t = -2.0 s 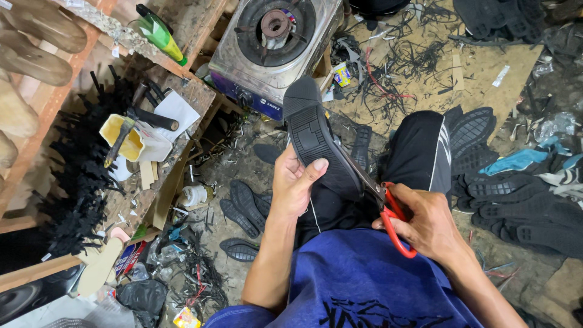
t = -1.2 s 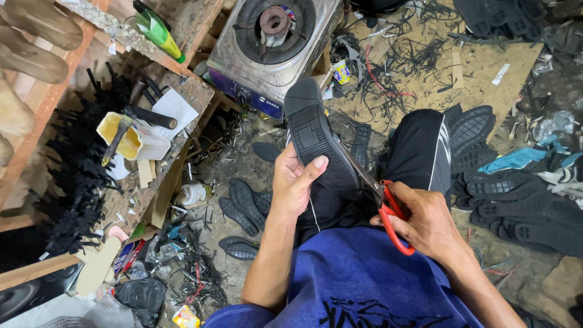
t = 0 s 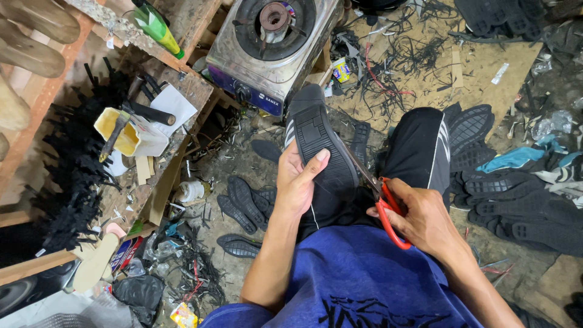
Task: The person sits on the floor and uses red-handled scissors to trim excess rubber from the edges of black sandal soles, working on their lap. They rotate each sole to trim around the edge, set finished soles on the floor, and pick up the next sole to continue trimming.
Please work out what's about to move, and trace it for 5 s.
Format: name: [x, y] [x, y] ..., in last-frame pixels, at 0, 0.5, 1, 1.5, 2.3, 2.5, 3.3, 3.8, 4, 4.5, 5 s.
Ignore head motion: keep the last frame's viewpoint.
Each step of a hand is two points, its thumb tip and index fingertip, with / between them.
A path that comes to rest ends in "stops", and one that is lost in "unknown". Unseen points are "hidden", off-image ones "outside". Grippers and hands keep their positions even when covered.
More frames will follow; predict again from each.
red-handled scissors: [377, 190] [378, 191] [378, 191] [379, 191] [380, 191] [379, 189] [377, 195] [375, 194] [377, 196] [377, 199] [393, 210]
black rubber sole: [321, 141] [321, 142] [322, 142] [322, 142] [324, 142] [338, 155] [336, 153] [333, 151] [332, 150] [325, 150] [318, 153]
left hand: [326, 154]/[322, 134] [326, 154]/[322, 133] [326, 154]/[323, 134] [326, 155]/[323, 134] [330, 153]/[327, 131] [346, 162]/[342, 135] [345, 162]/[338, 134] [344, 161]/[335, 134] [343, 161]/[333, 132] [335, 165]/[324, 134] [328, 165]/[314, 130]
right hand: [372, 211]/[394, 201] [372, 211]/[396, 203] [372, 212]/[396, 203] [374, 209]/[394, 200] [372, 212]/[395, 200] [371, 211]/[391, 193] [369, 216]/[382, 202] [366, 215]/[377, 198] [367, 216]/[378, 200] [370, 217]/[389, 207] [383, 232]/[404, 209]

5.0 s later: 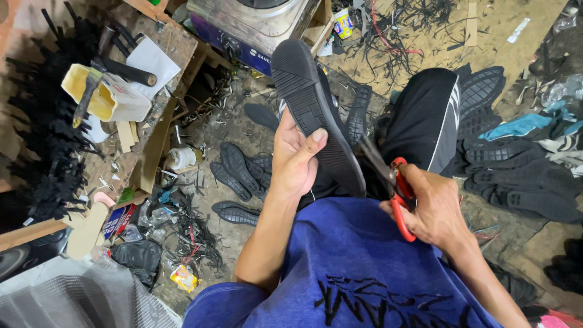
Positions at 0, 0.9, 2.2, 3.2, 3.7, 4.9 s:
red-handled scissors: [393, 180] [402, 158] [458, 88] [422, 111] [395, 112] [483, 115]
black rubber sole: [315, 118] [333, 131] [246, 139] stops
left hand: [327, 133]/[312, 93] [327, 139]/[330, 118] [324, 139]/[312, 110] [323, 119]/[315, 89] [346, 122]/[346, 95] [307, 113]/[309, 80]
right hand: [380, 203]/[404, 180] [387, 184]/[411, 153] [439, 97]/[436, 104] [402, 103]/[396, 112] [375, 110]/[377, 117] [463, 102]/[457, 108]

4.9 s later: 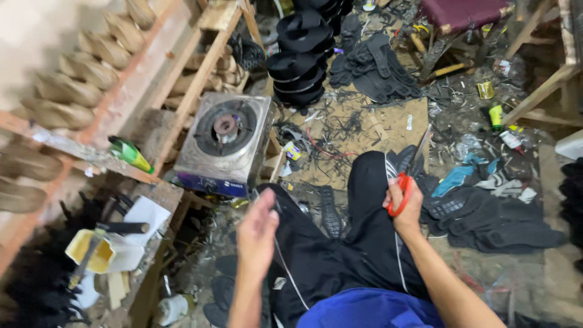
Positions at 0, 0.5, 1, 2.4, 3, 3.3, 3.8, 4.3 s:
red-handled scissors: [407, 173] [413, 172] [403, 173] [408, 180] [439, 224] [441, 225] [425, 195] [413, 188]
black rubber sole: [330, 211] [330, 211] [330, 211] [330, 211] [330, 213] [333, 216] [334, 176] [327, 247]
left hand: [278, 211]/[272, 187] [473, 317]/[540, 301] outside/[560, 321] [355, 213]/[356, 209] [341, 209]/[334, 202] [338, 213]/[337, 208] [322, 157]/[326, 149] [322, 226]/[329, 225]
right hand: [389, 169]/[389, 175] [394, 171]/[395, 175] [385, 170]/[385, 176] [385, 169]/[383, 177] [415, 230]/[412, 226] [419, 232]/[414, 229] [404, 196]/[399, 200] [396, 187]/[396, 193]

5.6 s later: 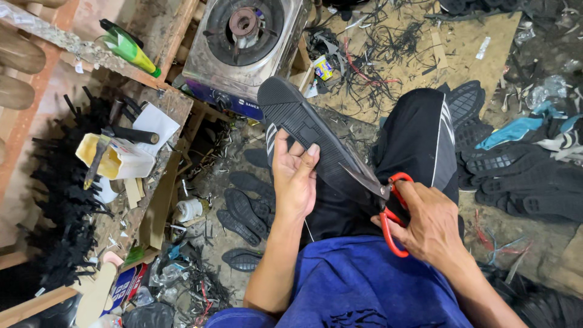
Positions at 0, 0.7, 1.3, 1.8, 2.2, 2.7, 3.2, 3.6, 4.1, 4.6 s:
red-handled scissors: [385, 193] [383, 194] [381, 195] [381, 195] [381, 196] [379, 194] [396, 189] [392, 197] [398, 198] [382, 199]
black rubber sole: [315, 138] [313, 140] [313, 144] [326, 155] [328, 157] [333, 161] [352, 170] [349, 187] [347, 202] [333, 209]
left hand: [316, 147]/[294, 120] [316, 150]/[295, 122] [317, 155]/[297, 130] [330, 167]/[316, 143] [334, 170]/[319, 146] [339, 174]/[325, 151] [350, 178]/[338, 153] [347, 187]/[338, 161] [333, 191]/[331, 164] [299, 178]/[307, 161]
right hand: [375, 220]/[397, 191] [374, 219]/[392, 185] [374, 221]/[389, 191] [373, 217]/[390, 192] [374, 217]/[398, 206] [373, 214]/[394, 206] [377, 218]/[380, 201] [375, 223]/[381, 212] [379, 226]/[379, 204] [367, 230]/[370, 215]

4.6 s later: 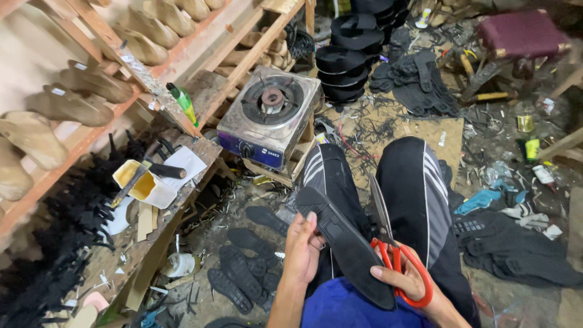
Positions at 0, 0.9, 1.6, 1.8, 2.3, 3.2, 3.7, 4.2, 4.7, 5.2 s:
red-handled scissors: [386, 241] [392, 224] [394, 225] [393, 238] [390, 237] [392, 236] [384, 221] [384, 220] [386, 205] [389, 223]
black rubber sole: [344, 246] [337, 198] [341, 206] [338, 201] [338, 201] [343, 203] [357, 222] [349, 215] [348, 212] [336, 208]
left hand: [313, 215]/[319, 202] [330, 180]/[320, 161] [334, 187]/[324, 169] [331, 184]/[319, 166] [334, 191]/[323, 172] [325, 187]/[320, 170] [343, 201]/[334, 181] [340, 203]/[336, 186] [342, 208]/[340, 191] [328, 210]/[338, 186]
right hand: [376, 271]/[376, 258] [390, 238]/[388, 238] [394, 241]/[389, 243] [392, 253]/[389, 245] [384, 267]/[396, 234] [394, 256]/[407, 250] [386, 241]/[394, 220] [382, 242]/[395, 221] [385, 234]/[393, 201] [391, 251]/[401, 216]

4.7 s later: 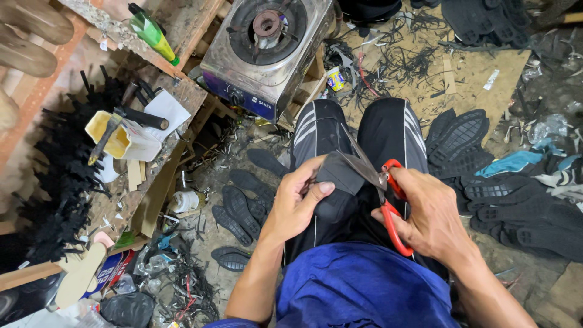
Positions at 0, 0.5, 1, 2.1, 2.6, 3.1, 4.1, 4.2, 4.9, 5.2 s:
red-handled scissors: [383, 182] [384, 200] [387, 203] [382, 195] [379, 196] [385, 198] [381, 205] [380, 204] [390, 200] [401, 195]
black rubber sole: [337, 187] [321, 185] [321, 185] [292, 147] [290, 147] [291, 145] [290, 147] [291, 148] [318, 176] [321, 178]
left hand: [330, 184]/[333, 159] [312, 186]/[327, 160] [307, 190]/[327, 162] [320, 167]/[304, 142] [319, 171]/[295, 138] [314, 169]/[292, 132] [316, 176]/[292, 137] [317, 176]/[292, 136] [312, 172]/[295, 144] [319, 178]/[302, 147]
right hand: [374, 215]/[392, 179] [379, 232]/[399, 194] [386, 233]/[404, 199] [372, 229]/[392, 193] [369, 232]/[390, 192] [378, 232]/[395, 195] [376, 238]/[390, 200] [376, 233]/[390, 204] [376, 225]/[387, 211] [383, 214]/[397, 205]

